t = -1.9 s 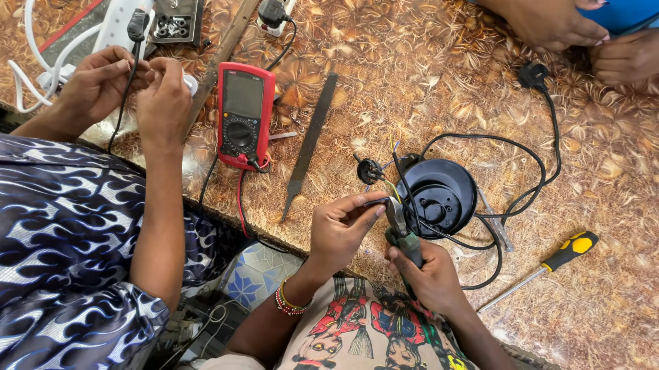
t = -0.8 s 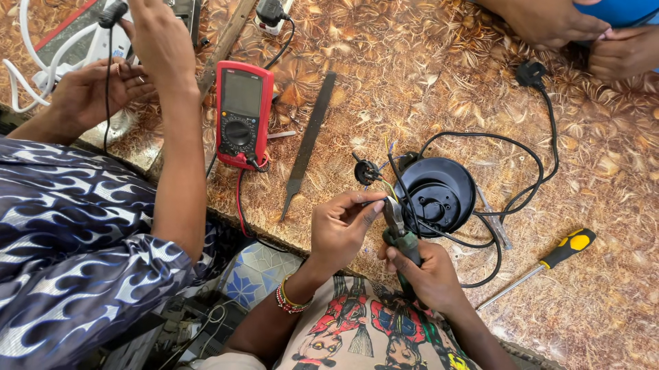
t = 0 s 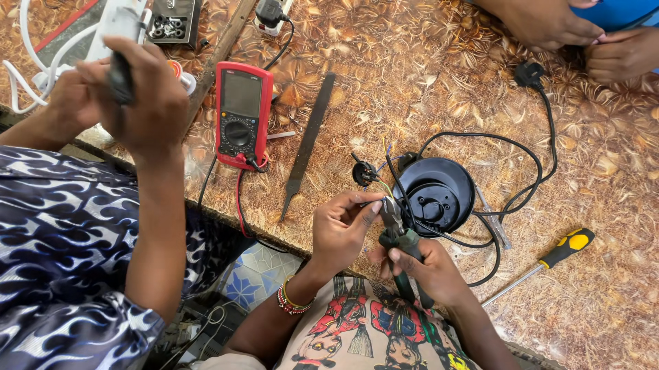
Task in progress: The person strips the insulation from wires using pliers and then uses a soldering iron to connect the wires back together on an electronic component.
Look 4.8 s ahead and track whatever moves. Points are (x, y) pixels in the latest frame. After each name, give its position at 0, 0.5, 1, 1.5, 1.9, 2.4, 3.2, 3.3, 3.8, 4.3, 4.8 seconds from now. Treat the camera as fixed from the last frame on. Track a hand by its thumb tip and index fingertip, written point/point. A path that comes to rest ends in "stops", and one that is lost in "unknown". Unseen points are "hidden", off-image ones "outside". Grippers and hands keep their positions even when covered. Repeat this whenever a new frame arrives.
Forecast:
green-handled pliers: (401, 243) (400, 241) (398, 241) (397, 240) (415, 251) (420, 235) (424, 239) stops
small round black connector with wires: (364, 174) (364, 173) (363, 174) (362, 175) (353, 182) (336, 204) (330, 209) (330, 212) (331, 216) stops
left hand: (378, 204)/(382, 198) (380, 204)/(383, 197) (378, 205)/(380, 197) (379, 205)/(382, 198) (362, 198)/(369, 193) (384, 213)/(393, 205) (382, 219)/(384, 225) (383, 220)/(380, 234) (382, 216)/(370, 242) stops
right hand: (390, 253)/(396, 276) (387, 248)/(393, 275) (382, 250)/(370, 251) (381, 246)/(385, 269) (396, 263)/(391, 251) (405, 243)/(414, 235) (417, 246)/(426, 239) (416, 246)/(427, 242) (408, 246)/(423, 248) (407, 254)/(416, 241) (408, 249)/(426, 247)

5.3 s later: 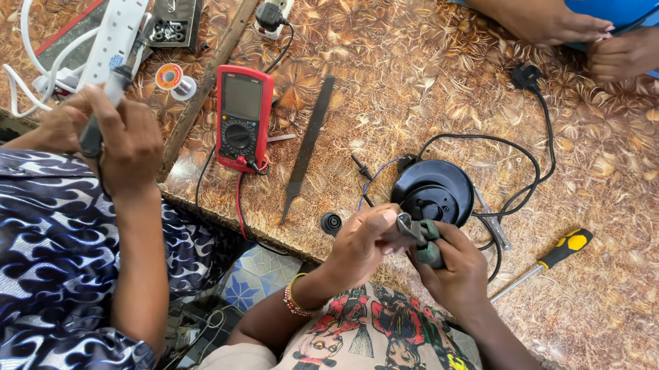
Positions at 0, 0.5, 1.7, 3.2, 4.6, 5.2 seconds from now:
green-handled pliers: (424, 241) (423, 236) (430, 243) (422, 235) (389, 270) (394, 273)
left hand: (394, 215)/(384, 237) (381, 191)/(369, 221) (394, 223)/(392, 229) (382, 205)/(382, 218) (343, 191)/(345, 189) (372, 209)/(375, 203)
right hand: (412, 248)/(421, 242) (400, 238)/(404, 259) (414, 252)/(427, 245) (407, 240)/(407, 244) (394, 289)/(395, 276) (382, 213)/(380, 204)

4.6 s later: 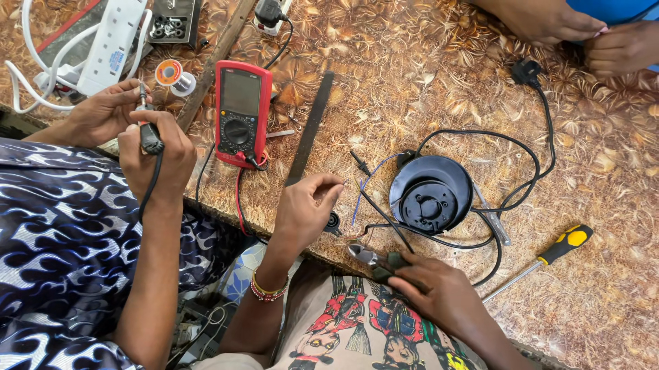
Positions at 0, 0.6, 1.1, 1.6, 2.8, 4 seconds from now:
left hand: (342, 187)/(344, 185) (370, 205)/(373, 200) (382, 210)/(383, 202) (382, 206)/(388, 200) (368, 185)/(371, 182) (388, 217)/(401, 211)
right hand: (392, 285)/(394, 272) (380, 209)/(378, 200) (389, 216)/(388, 209) (400, 211)/(391, 211) (381, 213)/(384, 202) (401, 221)/(400, 224)

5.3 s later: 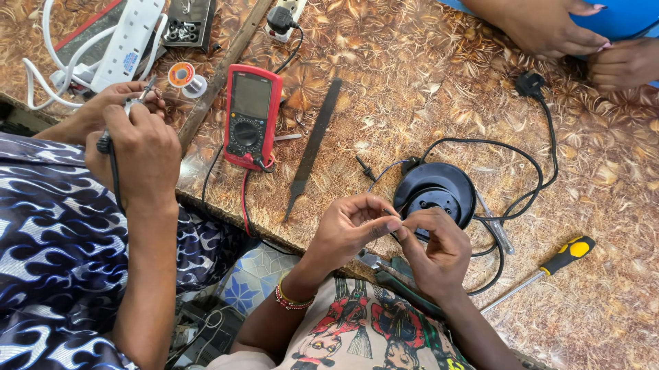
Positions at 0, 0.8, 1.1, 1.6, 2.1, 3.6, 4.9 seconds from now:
left hand: (401, 229)/(399, 217) (400, 228)/(400, 220) (398, 228)/(399, 220) (395, 227)/(397, 219) (394, 222)/(401, 214) (389, 224)/(391, 218) (336, 198)/(339, 196)
right hand: (396, 226)/(400, 225) (395, 226)/(398, 224) (398, 226)/(400, 224) (397, 225)/(400, 223) (401, 226)/(402, 229) (396, 228)/(399, 225) (348, 254)/(336, 262)

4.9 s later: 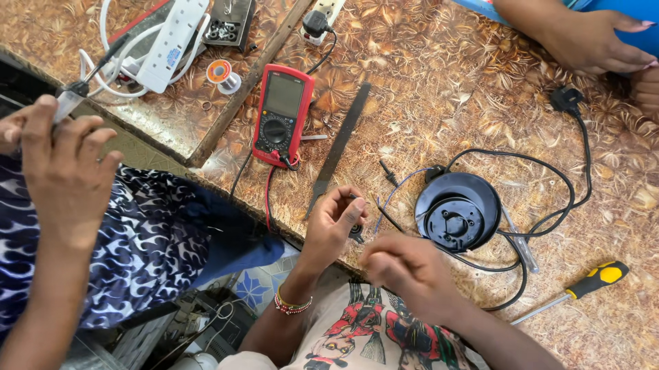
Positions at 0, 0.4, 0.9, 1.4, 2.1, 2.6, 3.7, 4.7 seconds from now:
soldering iron: (68, 102) (68, 102) (204, 176) (307, 183) (520, 193) (502, 225) (470, 263) (417, 236)
orange and white solder spool: (223, 76) (223, 76) (223, 76) (223, 76) (223, 76) (223, 76) (362, 167) (354, 170)
left hand: (361, 201)/(364, 199) (177, 199)/(189, 203) (179, 252)/(168, 265) (326, 203)/(329, 203) (350, 309)/(340, 307) (158, 275)/(223, 266) (379, 185)/(356, 143) (341, 207)/(335, 205)
right hand: (372, 256)/(359, 263) (243, 205)/(236, 212) (199, 189)/(190, 182) (332, 203)/(322, 232) (546, 210)/(497, 210) (517, 251)/(479, 249) (477, 285)/(440, 284) (428, 258)/(417, 250)

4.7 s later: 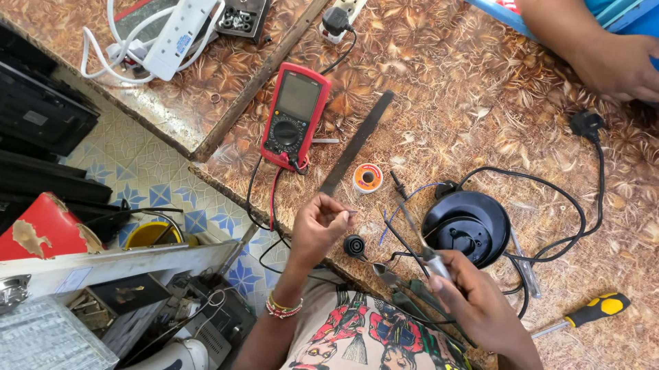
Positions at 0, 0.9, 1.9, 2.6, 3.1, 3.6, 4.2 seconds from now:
soldering iron: (436, 265) (417, 253) stops
right hand: (437, 279)/(425, 267) (424, 249)/(419, 275) (424, 243)/(418, 272) (424, 245)/(417, 272) (423, 245)/(415, 272) stops

